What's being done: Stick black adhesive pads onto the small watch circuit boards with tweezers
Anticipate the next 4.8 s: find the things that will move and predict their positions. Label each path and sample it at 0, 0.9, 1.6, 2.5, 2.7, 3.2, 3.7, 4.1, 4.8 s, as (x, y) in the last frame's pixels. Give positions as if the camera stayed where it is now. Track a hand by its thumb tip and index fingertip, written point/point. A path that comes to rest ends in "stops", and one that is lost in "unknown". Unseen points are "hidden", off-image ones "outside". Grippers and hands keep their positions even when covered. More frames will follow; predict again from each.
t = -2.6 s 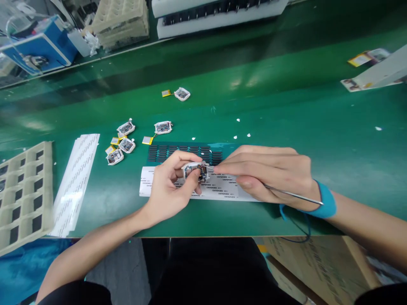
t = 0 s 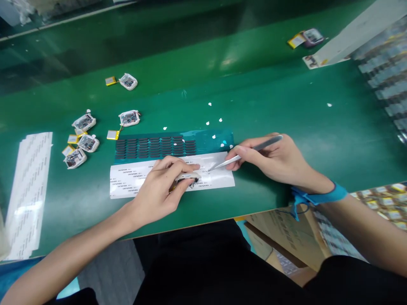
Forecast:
metal tweezers: (247, 152) (214, 136) (212, 136) (230, 132) (227, 132) (248, 107) (207, 156) (196, 176) (194, 179)
white watch case with circuit board and battery: (188, 178) (165, 174) (165, 174) (183, 164) (182, 160) (174, 174) (114, 136) (131, 142) (137, 145)
left hand: (191, 176)/(198, 171) (183, 180)/(186, 156) (183, 179)/(188, 159) (179, 162)/(187, 161) (181, 161)/(187, 161) (183, 172)/(193, 172) (135, 129)/(142, 141) (149, 138)/(138, 149) (158, 141)/(147, 149)
right hand: (229, 151)/(227, 163) (193, 131)/(194, 152) (190, 137)/(188, 159) (217, 136)/(203, 138) (215, 136)/(199, 138) (221, 105)/(201, 96) (197, 140)/(163, 145) (187, 166)/(164, 178) (180, 168)/(155, 172)

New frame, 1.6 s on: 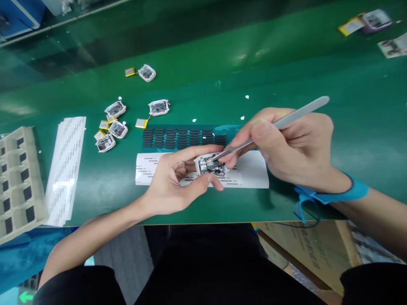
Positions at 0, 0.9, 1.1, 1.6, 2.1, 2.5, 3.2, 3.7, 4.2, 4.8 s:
metal tweezers: (272, 128) (277, 128) (272, 128) (326, 96) (264, 150) (237, 172) (237, 175) (242, 168) (237, 177) (234, 150)
white watch case with circuit board and battery: (211, 165) (216, 158) (217, 155) (211, 168) (159, 121) (172, 129) (179, 132) (173, 128) (85, 87) (75, 86)
white watch case with circuit board and battery: (147, 73) (147, 73) (147, 73) (147, 73) (147, 73) (147, 73) (147, 73) (147, 73) (147, 73) (109, 88)
left hand: (219, 174)/(226, 153) (208, 157)/(216, 157) (210, 156)/(215, 157) (212, 167)/(221, 169) (171, 118)/(175, 131) (184, 128)/(169, 138) (195, 131)/(178, 140) (196, 130)/(178, 135) (84, 63)/(80, 68) (115, 85)/(107, 86)
right hand: (242, 128)/(232, 152) (257, 132)/(241, 133) (255, 132)/(237, 133) (273, 96)/(273, 78) (241, 133)/(228, 131) (224, 161)/(201, 171) (215, 162)/(195, 162) (223, 154)/(203, 151) (234, 164)/(213, 163) (242, 146)/(216, 147)

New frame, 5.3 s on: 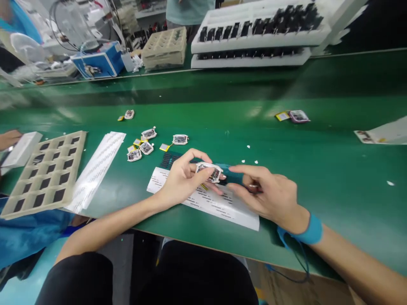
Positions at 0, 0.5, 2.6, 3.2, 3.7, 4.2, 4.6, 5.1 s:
metal tweezers: (249, 186) (240, 199) hidden (234, 197) (222, 207) (232, 191) (300, 179) (277, 201)
white watch case with circuit board and battery: (209, 173) (211, 182) (205, 184) (208, 185) (205, 188) (208, 196) (220, 207) (218, 201)
left hand: (221, 167)/(209, 164) (214, 181)/(221, 176) (217, 180)/(217, 178) (215, 183)/(212, 176) (209, 189)/(205, 190) (214, 200)/(211, 197) (227, 212)/(236, 207) (221, 201)/(228, 201)
right hand: (231, 178)/(229, 172) (221, 182)/(217, 185) unknown

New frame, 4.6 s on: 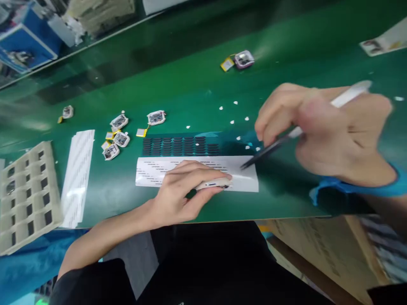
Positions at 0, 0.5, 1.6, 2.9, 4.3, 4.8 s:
metal tweezers: (304, 127) (275, 158) (244, 128) (315, 109) (266, 114) (279, 166)
white watch case with circuit board and battery: (214, 182) (207, 178) (217, 177) (209, 175) (221, 167) (178, 129)
left hand: (221, 189)/(229, 180) (215, 175)/(223, 172) (221, 189)/(231, 159) (212, 175)/(222, 155) (208, 171)/(224, 171) (174, 131)/(178, 139)
right hand: (301, 98)/(270, 149) (256, 153)/(257, 175) (225, 125)/(226, 153) (280, 112)/(255, 139) (240, 114)/(226, 113) (239, 148)/(219, 142)

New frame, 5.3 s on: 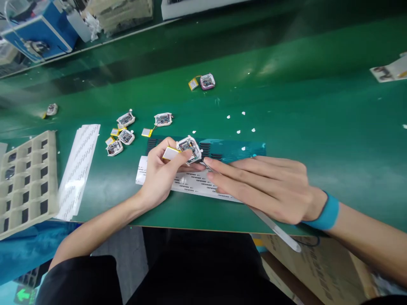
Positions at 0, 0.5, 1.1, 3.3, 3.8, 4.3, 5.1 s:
metal tweezers: (254, 209) (244, 210) (241, 203) hidden (236, 171) (237, 186) (245, 183)
white watch case with circuit board and battery: (189, 149) (192, 154) (190, 148) (113, 101) stops
purple watch case with circuit board and battery: (207, 81) (207, 81) (207, 81) hidden (201, 168) (205, 169) (207, 174)
left hand: (198, 152)/(177, 158) (201, 156)/(181, 163) (198, 151)/(191, 139) unknown
right hand: (219, 184)/(209, 185) (212, 185)/(204, 184) (212, 179)/(201, 175) unknown

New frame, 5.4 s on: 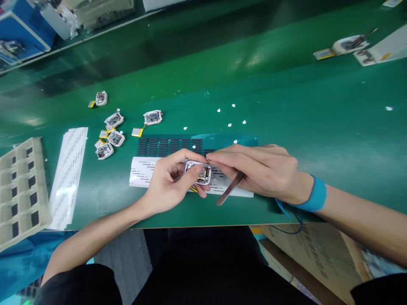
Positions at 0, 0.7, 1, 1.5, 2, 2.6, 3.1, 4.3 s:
metal tweezers: (233, 185) (228, 190) (219, 194) (225, 159) (245, 144) (251, 139) (255, 139) (246, 133)
purple watch case with circuit board and battery: (198, 173) (197, 167) (197, 171) (203, 172) (206, 170) (207, 170) (209, 180) (202, 160)
left hand: (208, 167)/(206, 165) (205, 163)/(198, 158) (204, 169)/(196, 167) (212, 177)/(207, 165) (211, 172)/(211, 170) (212, 171)/(214, 168) (218, 189)/(226, 175) (201, 153)/(197, 152)
right hand: (220, 159)/(208, 163) (221, 165)/(205, 162) (218, 168)/(200, 164) (205, 165)/(210, 170) (226, 144)/(234, 170) (235, 152)/(234, 166) (223, 151)/(227, 168) (223, 141)/(223, 154)

